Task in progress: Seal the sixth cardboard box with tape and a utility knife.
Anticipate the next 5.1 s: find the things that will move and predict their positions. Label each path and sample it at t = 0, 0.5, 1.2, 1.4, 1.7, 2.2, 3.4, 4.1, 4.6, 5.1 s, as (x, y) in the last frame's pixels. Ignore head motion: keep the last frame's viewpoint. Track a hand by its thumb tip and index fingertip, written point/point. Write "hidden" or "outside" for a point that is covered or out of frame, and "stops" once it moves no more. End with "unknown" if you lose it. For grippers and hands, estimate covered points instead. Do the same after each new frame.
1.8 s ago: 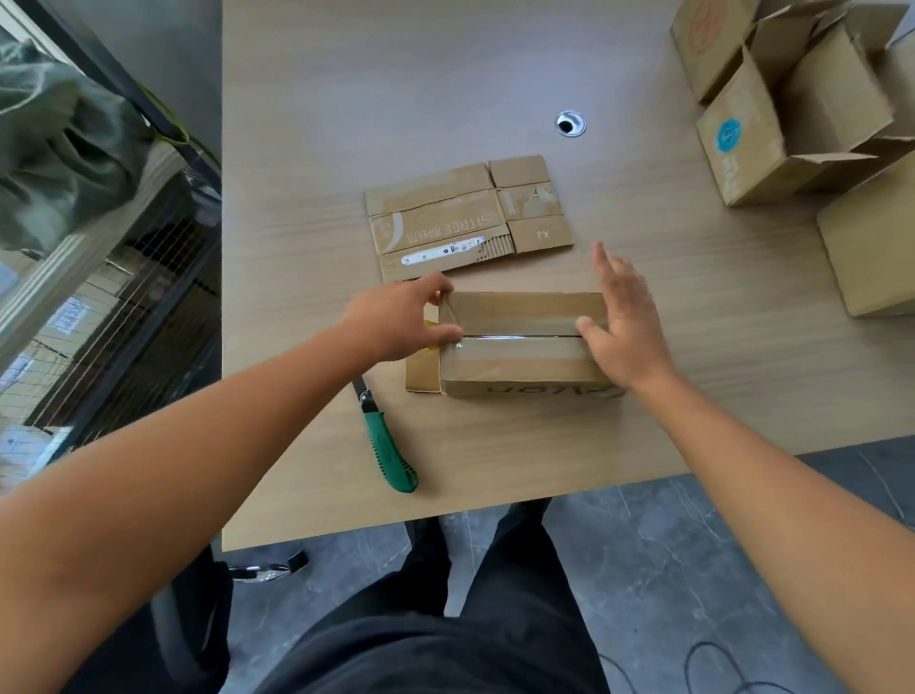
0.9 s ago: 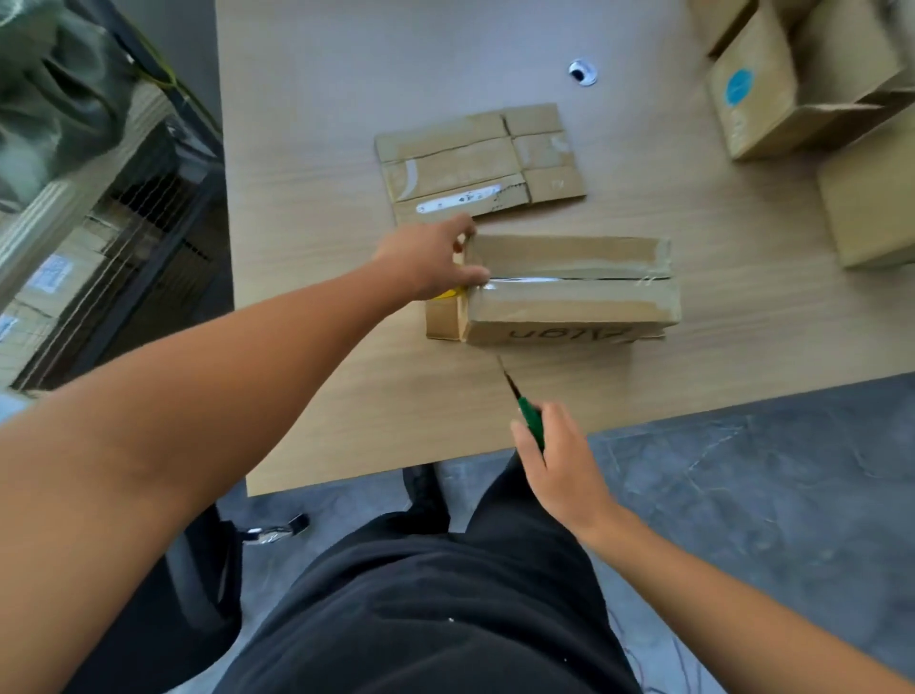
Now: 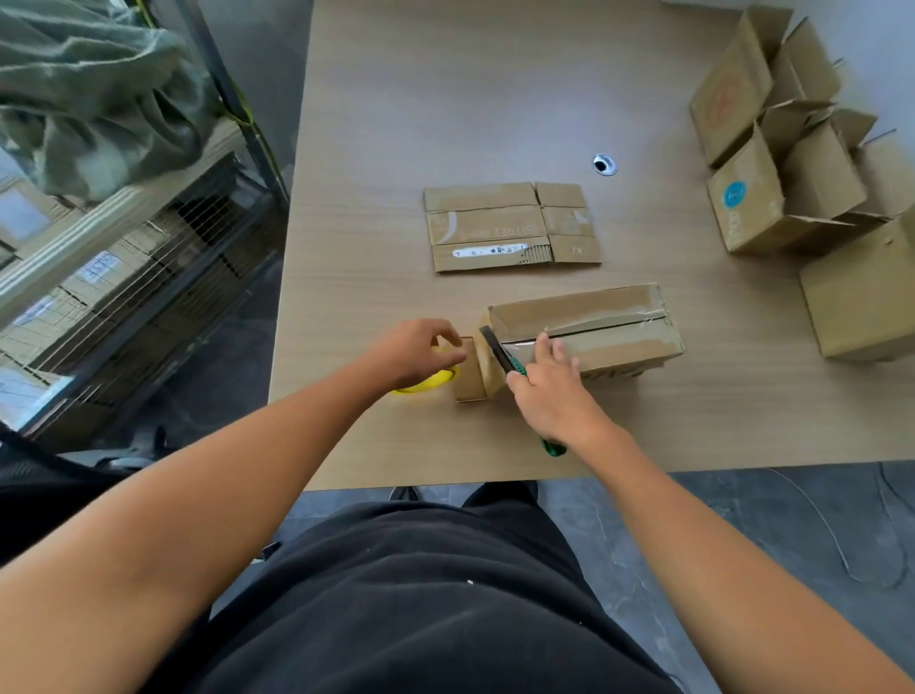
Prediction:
long cardboard box with white shipping label: (579, 332) (580, 333) (582, 340) (593, 344) (594, 346) (594, 346) (611, 346) stops
green utility knife: (519, 384) (528, 388) (584, 395) (612, 399) (720, 376) (797, 335) (675, 280) (606, 306) (592, 306) (682, 308)
yellow tape roll: (425, 378) (399, 369) (482, 439) (516, 462) (556, 431) (702, 397) (538, 261) (554, 263) (579, 288) (615, 324)
left hand: (465, 353)/(456, 347) (434, 334)/(427, 335) (500, 405)/(507, 409) (537, 427)/(549, 435) (580, 393)/(586, 402) (703, 356)/(749, 366) (591, 252)/(574, 258) (567, 260)/(557, 251) (563, 264)/(555, 266) (624, 292)/(651, 296)
right hand: (514, 368)/(522, 374) (511, 384)/(517, 411) (544, 417)/(576, 400) (577, 423)/(604, 402) (672, 392)/(682, 374) (745, 348)/(740, 366) (658, 256)/(663, 290) (595, 283)/(601, 323) (584, 289)/(592, 311) (657, 301)/(646, 316)

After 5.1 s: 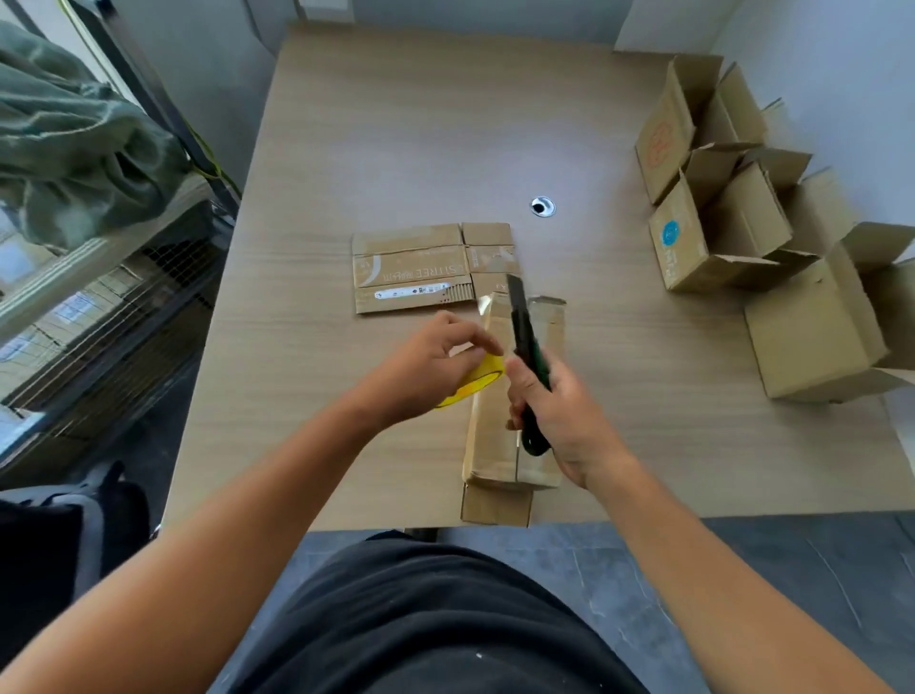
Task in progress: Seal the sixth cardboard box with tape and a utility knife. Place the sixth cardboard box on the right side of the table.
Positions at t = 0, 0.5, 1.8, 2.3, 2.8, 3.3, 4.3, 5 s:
long cardboard box with white shipping label: (509, 403) (509, 403) (527, 385) (529, 386) (518, 386) (508, 387) (503, 383) (528, 377)
green utility knife: (529, 366) (589, 468) (574, 506) (500, 468) (478, 481) (435, 490) (348, 440) (348, 440)
yellow tape roll: (472, 381) (532, 510) (430, 479) (442, 473) (343, 446) (255, 422) (235, 435) (235, 435)
left hand: (484, 349)/(505, 353) (557, 499)/(552, 452) (480, 456)/(459, 458) (474, 457)/(473, 449) (449, 454)/(438, 455) (292, 450)/(282, 449) (414, 417)/(408, 378) (499, 363)/(474, 344)
right hand: (504, 360)/(506, 373) (564, 488)/(583, 513) (559, 470)/(563, 496) (501, 485)/(519, 474) (483, 495)/(500, 487) (435, 507)/(452, 507) (488, 426)/(516, 388) (538, 434)/(562, 393)

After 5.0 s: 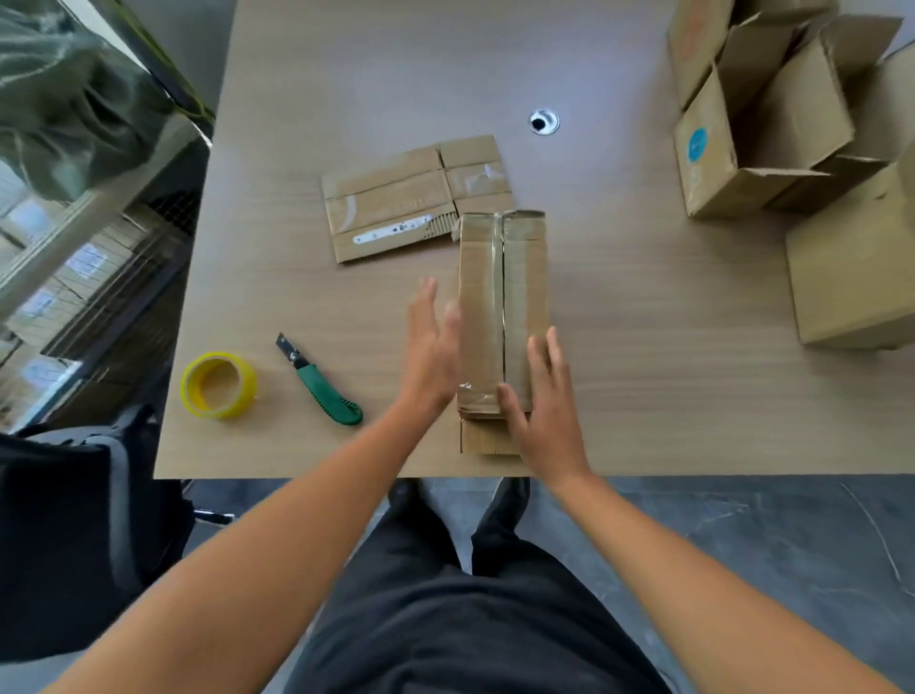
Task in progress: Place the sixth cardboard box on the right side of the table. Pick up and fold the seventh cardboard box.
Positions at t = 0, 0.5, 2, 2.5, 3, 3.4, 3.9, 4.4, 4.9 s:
long cardboard box with white shipping label: (502, 318) (505, 321) (535, 373) (570, 345) (742, 287) (786, 290) stops
small printed cardboard box: (417, 197) (417, 197) (417, 197) (417, 197) (417, 197) (417, 197) (424, 194) (440, 225) (493, 281)
left hand: (455, 303)/(436, 282) (478, 218)/(468, 204) (466, 369)/(472, 346) (507, 364)/(504, 351) (735, 312)/(719, 298) (733, 255)/(698, 266) (406, 182)/(360, 185) (376, 173)/(333, 199) (396, 246)/(410, 262)
right hand: (502, 380)/(534, 335) (504, 378)/(562, 335) (520, 402)/(569, 377) (625, 379)/(664, 372) outside (860, 282)/(870, 226) (500, 199)/(520, 168) (484, 165)/(523, 167) (583, 223)/(547, 231)

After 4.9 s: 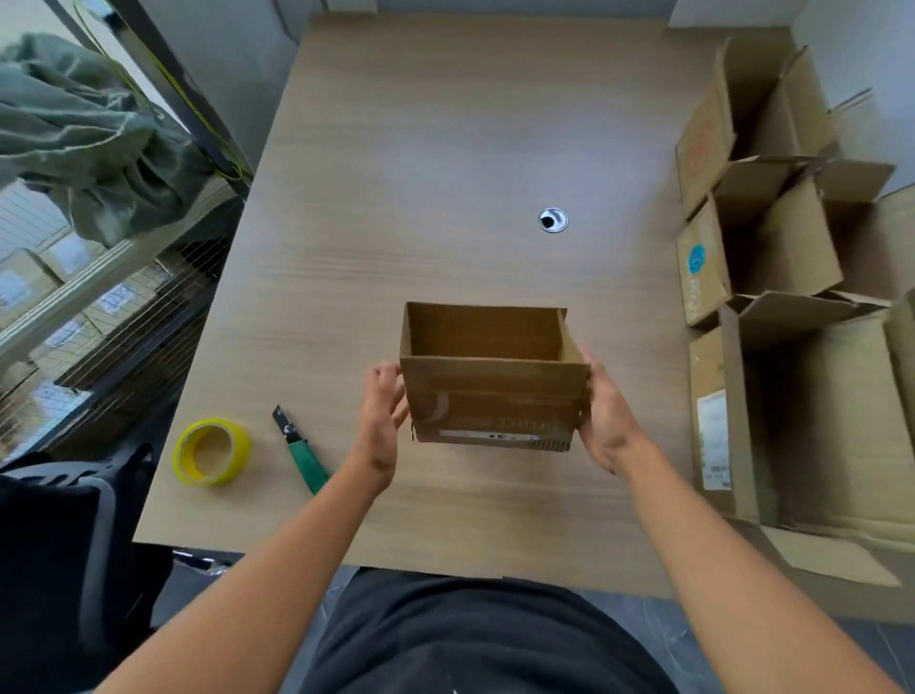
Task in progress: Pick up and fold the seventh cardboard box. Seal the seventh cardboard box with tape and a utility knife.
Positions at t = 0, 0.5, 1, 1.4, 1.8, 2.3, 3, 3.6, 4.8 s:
small printed cardboard box: (492, 379) (503, 412) (494, 417) (485, 440) (494, 437) (458, 408) stops
yellow tape roll: (210, 451) (210, 451) (210, 451) (210, 451) (210, 451) (219, 450) (377, 402) (400, 416) (418, 402)
left hand: (396, 361)/(410, 366) (447, 420)/(461, 384) (477, 444)/(451, 400) (457, 438)/(434, 398) (428, 427)/(420, 391) (244, 481)/(223, 474) (383, 444)/(378, 433) (417, 455)/(415, 438) (453, 437)/(431, 415)
right hand: (579, 350)/(544, 350) (594, 398)/(581, 368) (572, 381)/(570, 384) (554, 427)/(544, 406) (455, 472)/(480, 421) (417, 442)/(443, 394) (414, 458)/(438, 401) (443, 428)/(445, 431) (525, 417)/(526, 419)

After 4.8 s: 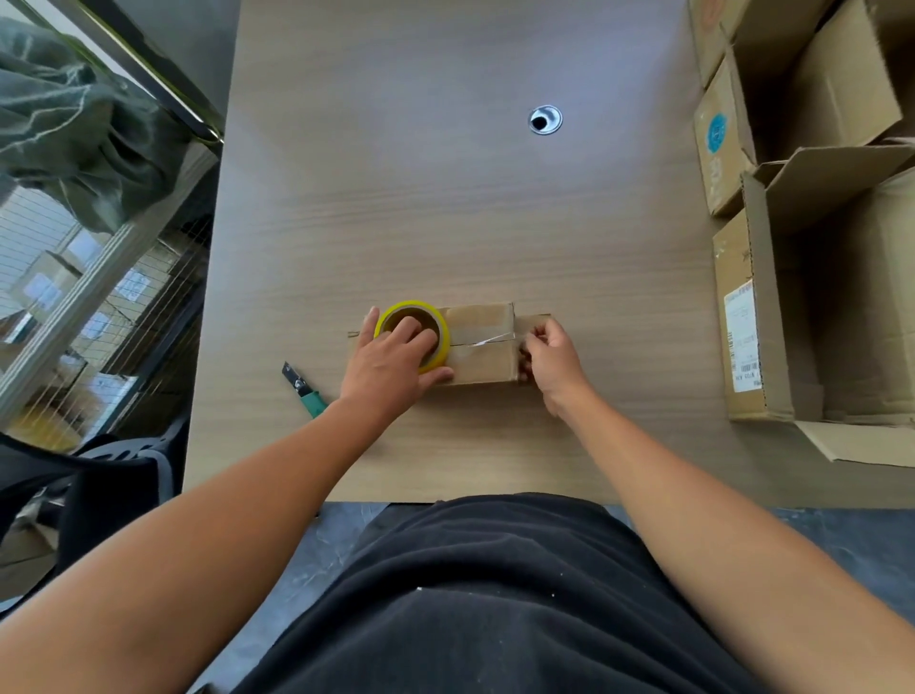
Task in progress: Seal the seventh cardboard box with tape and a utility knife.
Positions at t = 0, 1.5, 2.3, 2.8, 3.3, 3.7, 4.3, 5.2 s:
small printed cardboard box: (460, 343) (418, 339) (427, 346) (417, 342) (403, 337) (383, 337) (392, 336) (350, 334)
green utility knife: (309, 396) (309, 396) (344, 433) (382, 350) (372, 383) (374, 367) (410, 380) (426, 292)
yellow tape roll: (412, 336) (349, 342) (340, 353) (339, 348) (298, 343) (264, 340) (287, 416) (341, 348)
left hand: (449, 366)/(426, 348) (375, 338)/(371, 309) (370, 343)/(371, 314) (343, 330)/(339, 338) (320, 357)/(318, 357) (288, 322)/(299, 327) (305, 386)/(316, 402) (341, 333)/(362, 303)
right hand: (526, 338)/(526, 340) (449, 324)/(466, 282) (333, 446)/(344, 437) (365, 357)/(401, 353) (356, 378)/(392, 382) (342, 378)/(370, 354) (375, 404)/(408, 382) (380, 319)/(386, 332)

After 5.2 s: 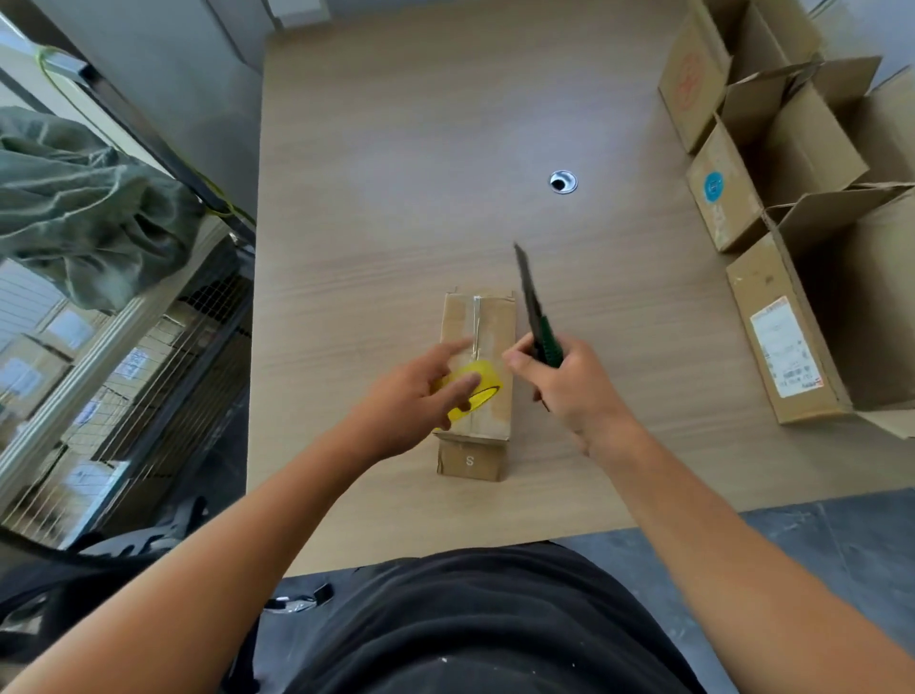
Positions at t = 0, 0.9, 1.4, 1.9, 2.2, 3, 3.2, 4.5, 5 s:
small printed cardboard box: (476, 375) (476, 371) (486, 375) (480, 378) (480, 376) (484, 374) (484, 374) (484, 374) (499, 353)
green utility knife: (542, 329) (540, 309) (481, 316) (447, 361) (446, 364) (503, 380) (542, 387) (575, 355) (511, 429)
yellow tape roll: (467, 389) (415, 325) (421, 337) (390, 352) (365, 370) (450, 453) (490, 467) (445, 476) (463, 451)
left hand: (472, 373)/(482, 345) (445, 312)/(449, 296) (450, 320)/(442, 310) (412, 338)/(404, 331) (398, 348)/(390, 352) (456, 409)/(468, 412) (494, 423)/(512, 428) (471, 430)/(459, 437) (467, 432)/(457, 421)
right hand: (502, 358)/(512, 369) (515, 312)/(519, 320) (472, 320)/(486, 342) (433, 352)/(454, 375) (431, 356)/(460, 374) (461, 415)/(479, 403) (516, 418)/(530, 427) (563, 374)/(586, 368) (513, 439)/(527, 438)

